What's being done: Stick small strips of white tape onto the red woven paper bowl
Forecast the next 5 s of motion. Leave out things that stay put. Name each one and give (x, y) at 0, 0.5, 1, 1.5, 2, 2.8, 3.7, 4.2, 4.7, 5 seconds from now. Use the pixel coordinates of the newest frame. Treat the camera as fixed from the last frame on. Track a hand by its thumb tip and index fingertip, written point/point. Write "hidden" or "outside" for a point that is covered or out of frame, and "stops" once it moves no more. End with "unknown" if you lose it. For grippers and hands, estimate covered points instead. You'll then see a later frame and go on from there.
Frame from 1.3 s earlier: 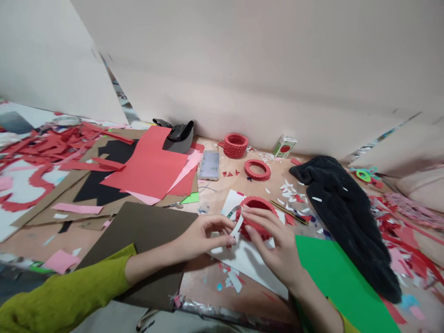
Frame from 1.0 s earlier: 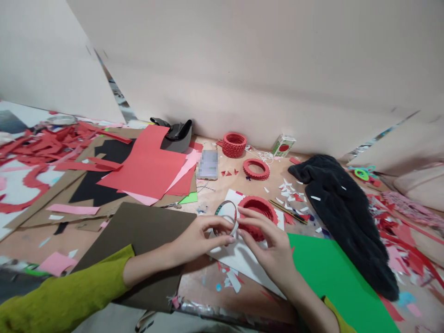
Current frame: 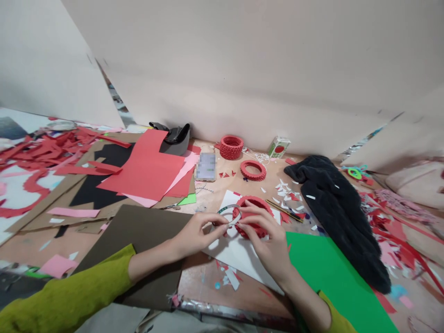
thin white tape roll: (229, 219) (231, 217) (207, 196) stops
small white tape strip: hidden hidden (285, 188) (267, 191) (267, 192) (251, 198) (249, 200) stops
left hand: (229, 229)/(230, 234) (229, 230)/(231, 237) (214, 209)/(217, 212) (215, 210)/(216, 210) (242, 216)/(243, 207) (247, 205)/(250, 195) (241, 204)/(249, 196) (242, 206)/(249, 201) stops
right hand: (245, 224)/(239, 226) (250, 229)/(242, 234) (264, 201)/(281, 170) (259, 203)/(263, 179) (258, 205)/(263, 183) (254, 200)/(249, 200) (253, 199)/(251, 200) (252, 198)/(251, 201) (251, 201)/(251, 206) (251, 201)/(258, 205)

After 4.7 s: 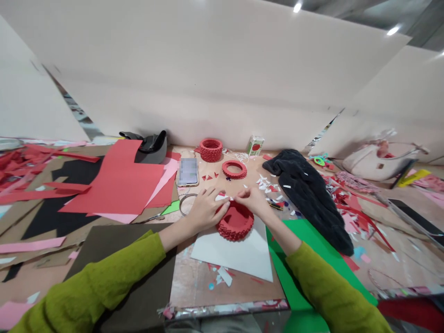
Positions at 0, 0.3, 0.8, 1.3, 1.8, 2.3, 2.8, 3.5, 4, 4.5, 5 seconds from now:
thin white tape roll: (189, 204) (189, 204) (189, 204) (189, 204) (193, 207) (196, 214) (209, 209) (209, 209) (209, 210) (210, 212) (211, 214)
left hand: (228, 204)/(231, 201) (228, 206)/(231, 201) (229, 207)/(231, 201) (226, 201)/(230, 197) (191, 219)/(194, 222) (208, 214)/(207, 217) (218, 222)/(222, 220) (215, 221)/(221, 219) (213, 222)/(220, 220) (214, 219)/(218, 223) (213, 214)/(215, 221)
right hand: (235, 199)/(235, 203) (235, 199)/(241, 202) (234, 194)/(241, 197) (236, 189)/(236, 194) (249, 190)/(245, 193) (236, 205)/(227, 198) (226, 214)/(220, 209) (223, 215)/(223, 208) (228, 213)/(225, 217) (232, 216)/(223, 220) (234, 221)/(228, 229)

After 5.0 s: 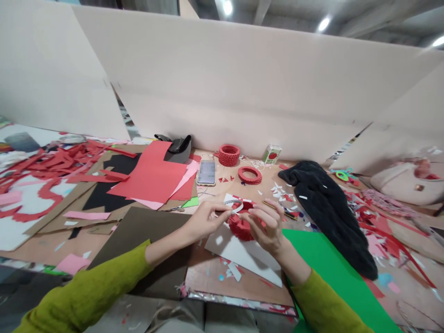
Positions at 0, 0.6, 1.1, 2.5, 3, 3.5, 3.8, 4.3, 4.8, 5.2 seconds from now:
thin white tape roll: (228, 207) (209, 202) (208, 204) (208, 204) (208, 204) (207, 203) (213, 192) (222, 199) (222, 203) (223, 204)
small white tape strip: hidden (256, 225) (251, 229) hidden (250, 232) (250, 229) stops
left hand: (229, 208)/(230, 216) (220, 207)/(222, 213) (231, 235)/(249, 229) (238, 242)/(250, 234) (238, 242)/(249, 234) (215, 211)/(214, 208) (211, 200)/(213, 203) (223, 213)/(226, 214) (225, 215)/(228, 219) (225, 214)/(228, 218)
right hand: (248, 218)/(242, 223) (260, 224)/(259, 227) (253, 226)/(254, 229) (255, 230)/(261, 235) (251, 224)/(262, 206) (262, 212)/(261, 204) (253, 207)/(246, 207) (237, 213)/(229, 201) (236, 212)/(239, 193) (238, 210)/(233, 212)

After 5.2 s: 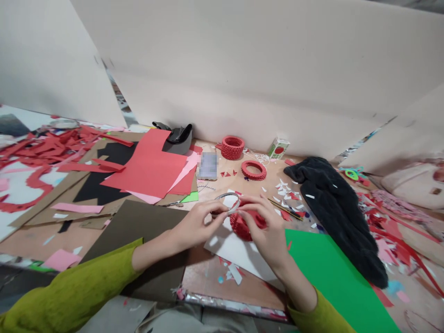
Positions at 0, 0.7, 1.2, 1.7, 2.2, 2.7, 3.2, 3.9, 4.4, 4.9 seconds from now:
thin white tape roll: (226, 204) (234, 209) (208, 187) (218, 200) (220, 202) (221, 202) (220, 202) (218, 199) stops
left hand: (228, 215)/(231, 219) (225, 204)/(223, 211) (215, 198)/(215, 202) (225, 217)/(226, 221) (226, 219)/(228, 221) (226, 218)/(226, 223) (226, 218)/(226, 223) (225, 214)/(224, 220) (226, 212)/(227, 207) (226, 210)/(226, 208)
right hand: (243, 212)/(238, 213) (265, 219)/(256, 221) (242, 200)/(242, 204) (235, 202)/(236, 204) (234, 202)/(238, 204) (234, 204)/(238, 205) (233, 203)/(236, 205) (239, 184)/(232, 182) (227, 211)/(215, 200) (227, 207)/(224, 196)

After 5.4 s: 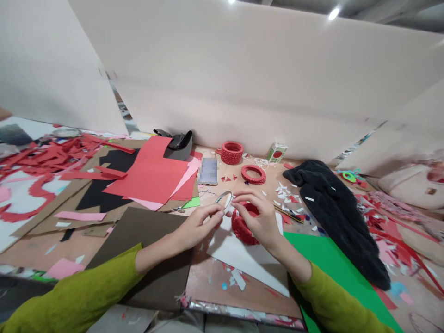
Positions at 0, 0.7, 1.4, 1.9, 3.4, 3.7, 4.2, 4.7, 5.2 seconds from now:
thin white tape roll: (223, 203) (217, 211) (206, 187) (218, 196) (223, 206) (224, 208) stops
red woven paper bowl: (249, 223) (249, 223) (249, 223) (242, 207) (241, 213) stops
small white tape strip: (257, 234) (257, 234) (257, 234) (258, 208) stops
small white tape strip: hidden hidden (251, 179) (264, 194) (244, 222) stops
left hand: (225, 214)/(225, 224) (226, 213)/(224, 223) (211, 191)/(214, 195) (227, 218)/(228, 190) (231, 233)/(234, 210) (232, 235)/(236, 210) (233, 238)/(239, 214) stops
right hand: (236, 203)/(233, 204) (243, 213)/(234, 217) (256, 209)/(252, 183) (260, 205)/(264, 197) (249, 219)/(253, 228) (248, 219)/(251, 228) (246, 220)/(248, 225) (247, 221)/(248, 226) (248, 223)/(251, 227)

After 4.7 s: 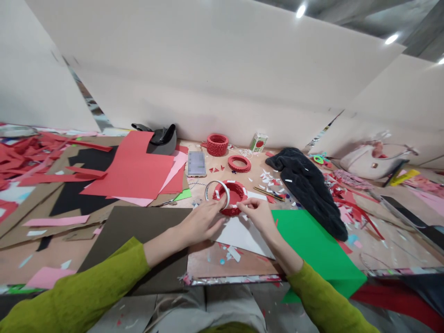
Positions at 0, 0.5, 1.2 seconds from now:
right hand: (237, 204)/(239, 209) (238, 206)/(241, 209) (235, 205)/(244, 186)

